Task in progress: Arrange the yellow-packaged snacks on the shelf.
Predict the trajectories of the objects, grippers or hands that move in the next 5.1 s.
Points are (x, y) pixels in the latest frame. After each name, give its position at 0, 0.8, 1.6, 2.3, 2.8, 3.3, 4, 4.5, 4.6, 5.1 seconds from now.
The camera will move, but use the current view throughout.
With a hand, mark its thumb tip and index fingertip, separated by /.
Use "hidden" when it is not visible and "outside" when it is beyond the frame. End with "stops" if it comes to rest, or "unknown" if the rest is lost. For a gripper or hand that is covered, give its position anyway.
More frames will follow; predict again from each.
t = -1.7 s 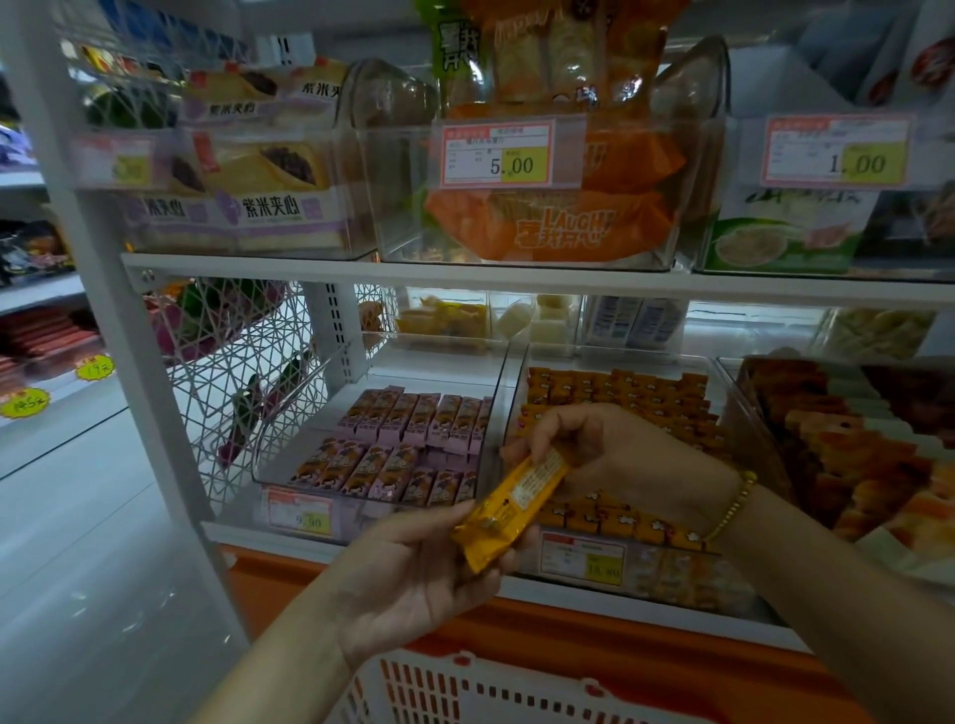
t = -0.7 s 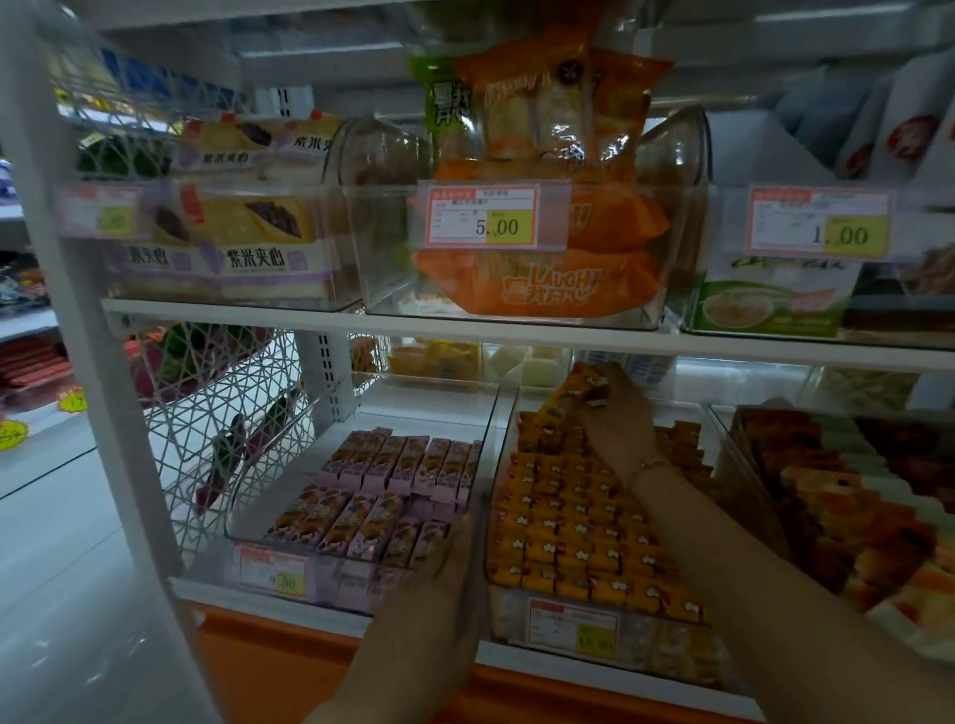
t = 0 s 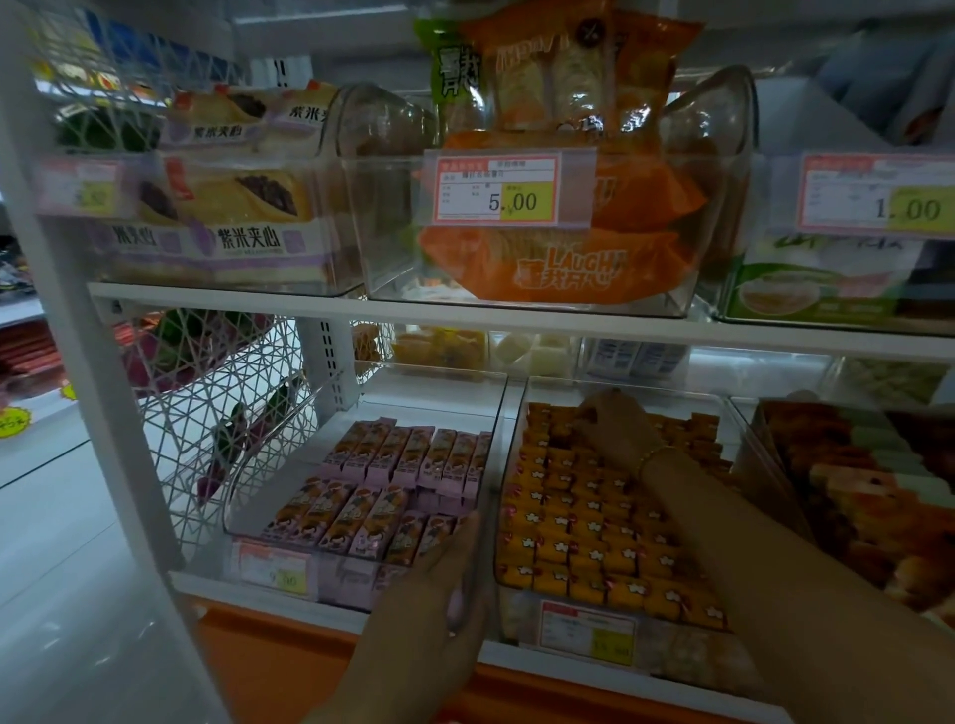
yellow snack packet: hidden (587, 422) (513, 522) (511, 513) (522, 537) (474, 559) (565, 416) (582, 422) (568, 426) hidden
left hand: (493, 581)/(479, 500) (497, 578)/(492, 500) (472, 584)/(466, 605) (440, 561)/(463, 588) (441, 553)/(482, 596) (480, 583)/(500, 573) (474, 561)/(458, 495) (470, 565)/(473, 513) stops
right hand: (576, 417)/(580, 429) (609, 448)/(600, 415) (558, 447)/(565, 468) (582, 433)/(563, 462) (554, 539)/(522, 497) (543, 493)/(507, 455) (580, 413)/(580, 394) (575, 427)/(586, 435) (556, 438)/(571, 441) (600, 428)/(603, 430)

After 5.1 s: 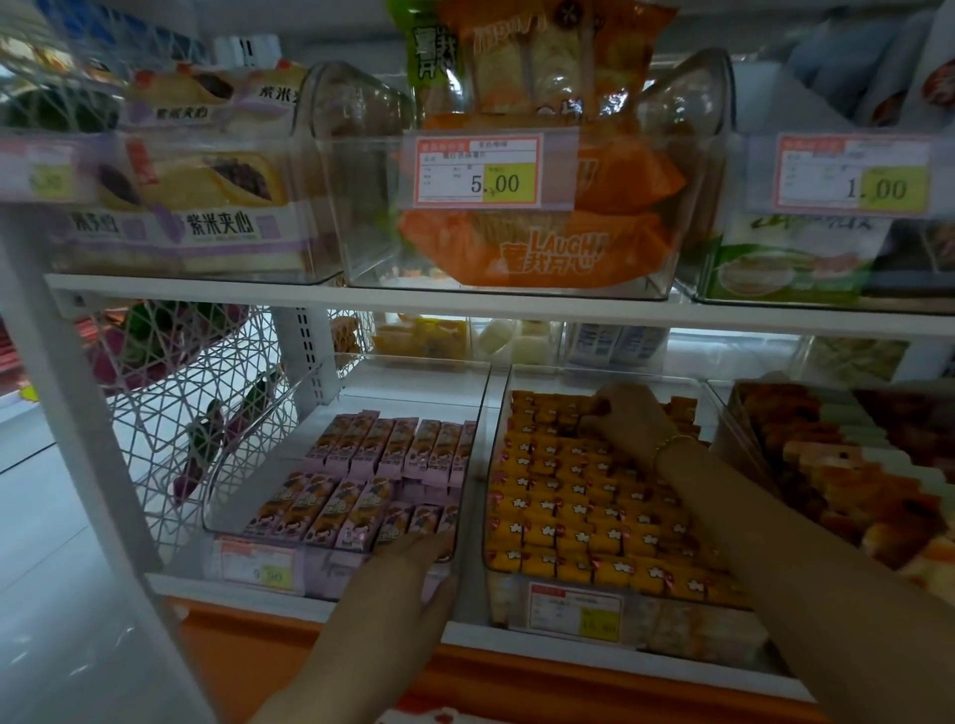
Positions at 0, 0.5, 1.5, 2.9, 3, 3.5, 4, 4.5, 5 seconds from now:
yellow snack packet: hidden (599, 418) (534, 515) (492, 520) (502, 522) (614, 397) (593, 415) hidden hidden
left hand: (460, 557)/(461, 503) (458, 559)/(460, 506) (480, 591)/(478, 594) (487, 572)/(472, 535) (501, 571)/(483, 529) (462, 561)/(454, 501) (460, 548)/(463, 490) stops
right hand: (583, 414)/(586, 416) (605, 409)/(605, 417) (578, 437)/(566, 456) (530, 483)/(518, 486) (513, 502)/(514, 494) (636, 385)/(646, 360) (573, 426)/(587, 410) (618, 428)/(624, 434) (642, 397)/(634, 402)

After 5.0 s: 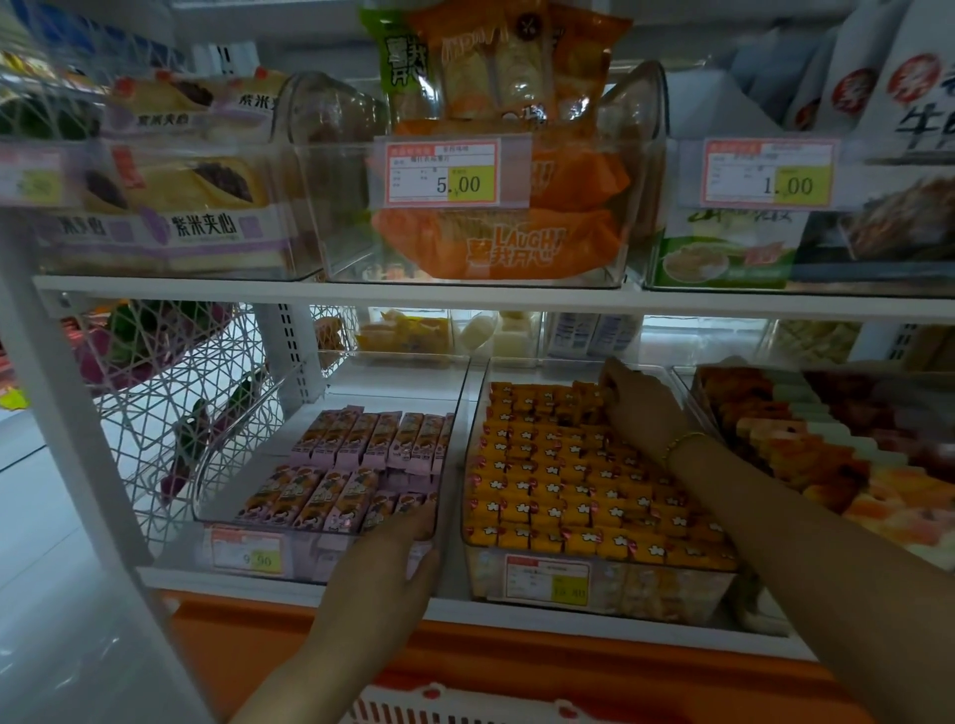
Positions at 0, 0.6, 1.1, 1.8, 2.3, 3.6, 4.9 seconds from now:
yellow snack packet: (595, 399) (530, 482) (512, 511) (506, 564) (492, 527) (594, 392) hidden
left hand: (441, 528)/(443, 474) (467, 550)/(480, 526) (447, 552)/(458, 549) (471, 552)/(522, 577) (488, 565)/(484, 504) (462, 531)/(445, 470) (469, 510)/(453, 453)
right hand: (612, 383)/(604, 388) (582, 430)/(578, 442) (573, 472)/(563, 485) (547, 557)/(529, 512) (525, 504)/(511, 520) (590, 395)/(600, 369) (586, 400)/(586, 393)

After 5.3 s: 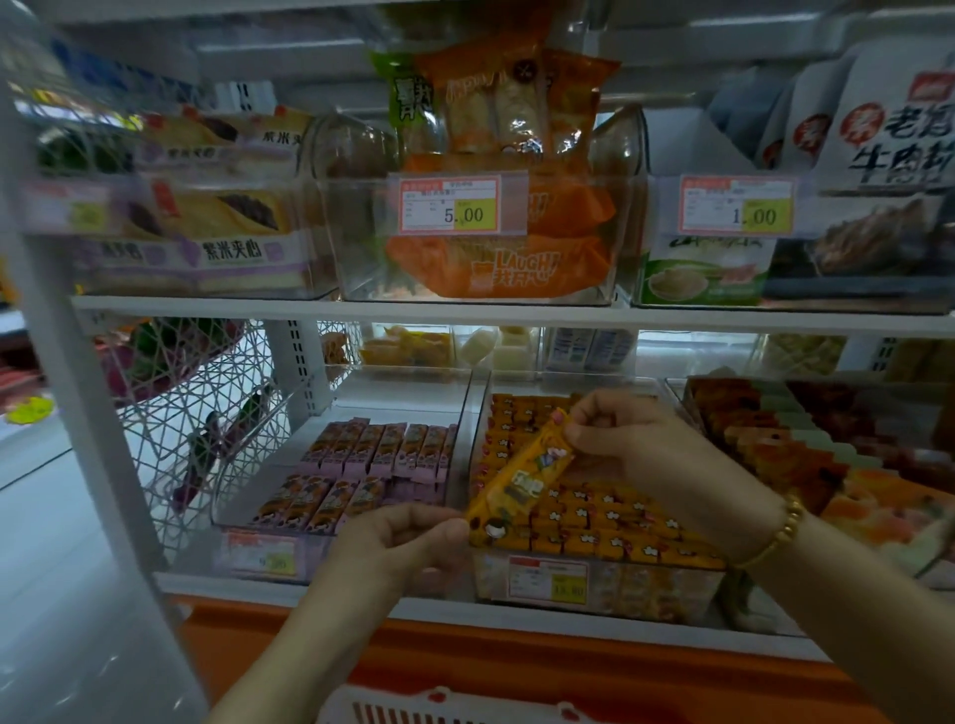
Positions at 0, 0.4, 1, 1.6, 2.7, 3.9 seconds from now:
yellow snack packet: (521, 478) (511, 519) (524, 529) (524, 534) (605, 426) (606, 390)
left hand: (464, 534)/(463, 528) (464, 552)/(451, 586) (452, 547)/(471, 589) (432, 509)/(472, 564) (484, 521)/(465, 446) (464, 518)/(460, 457)
right hand: (558, 433)/(565, 438) (565, 485)/(550, 500) (589, 465)/(568, 503) (565, 536)/(558, 491) (618, 419)/(622, 395) (602, 388)/(604, 369)

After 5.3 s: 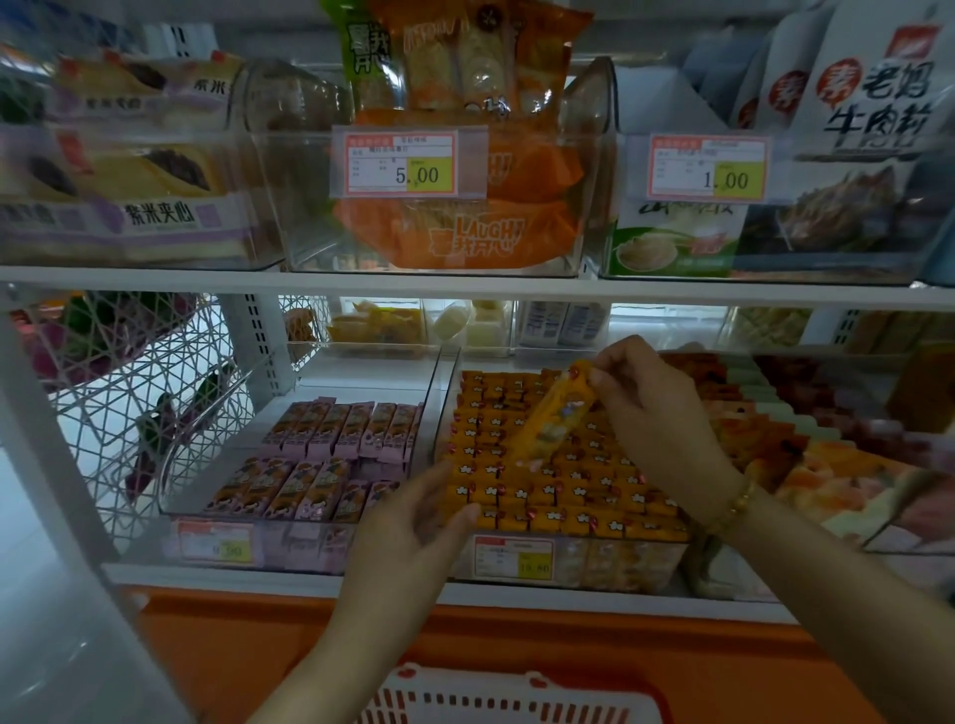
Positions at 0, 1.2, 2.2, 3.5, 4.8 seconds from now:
yellow snack packet: (552, 417) (501, 499) (500, 504) (589, 393) hidden
left hand: (479, 502)/(460, 446) (439, 543)/(461, 549) (504, 554)/(497, 539) (430, 504)/(440, 476) (510, 516)/(504, 505)
right hand: (590, 370)/(590, 378) (542, 462)/(532, 459) (550, 459)/(530, 432) (578, 404)/(591, 406) (574, 423)/(578, 437)

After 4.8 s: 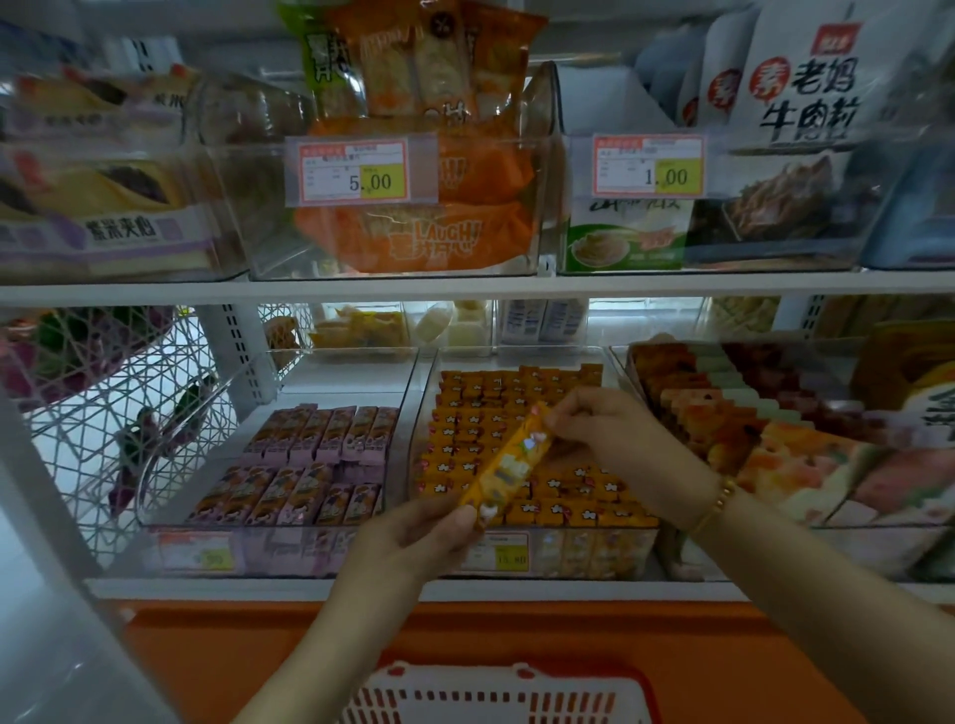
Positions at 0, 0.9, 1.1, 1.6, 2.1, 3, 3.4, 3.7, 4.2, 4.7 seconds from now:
yellow snack packet: (507, 467) (498, 493) (498, 495) (493, 500) (475, 511) (591, 372) (585, 379) (574, 385) (590, 382) (590, 382)
left hand: (477, 509)/(475, 499) (439, 534)/(452, 554) (432, 532)/(453, 553) (422, 511)/(474, 548) (479, 555)/(463, 514) (402, 507)/(415, 485) (410, 498)/(422, 472) (415, 499)/(394, 436) (470, 522)/(459, 454) (473, 524)/(458, 454)
right hand: (541, 417)/(544, 430) (552, 440)/(530, 455) (555, 425)/(532, 454) (531, 510)/(507, 466) (535, 443)/(516, 465) (595, 360)/(602, 364) (583, 379)/(597, 376) (571, 387)/(583, 391) (596, 377)/(604, 382) (599, 367)/(603, 373)

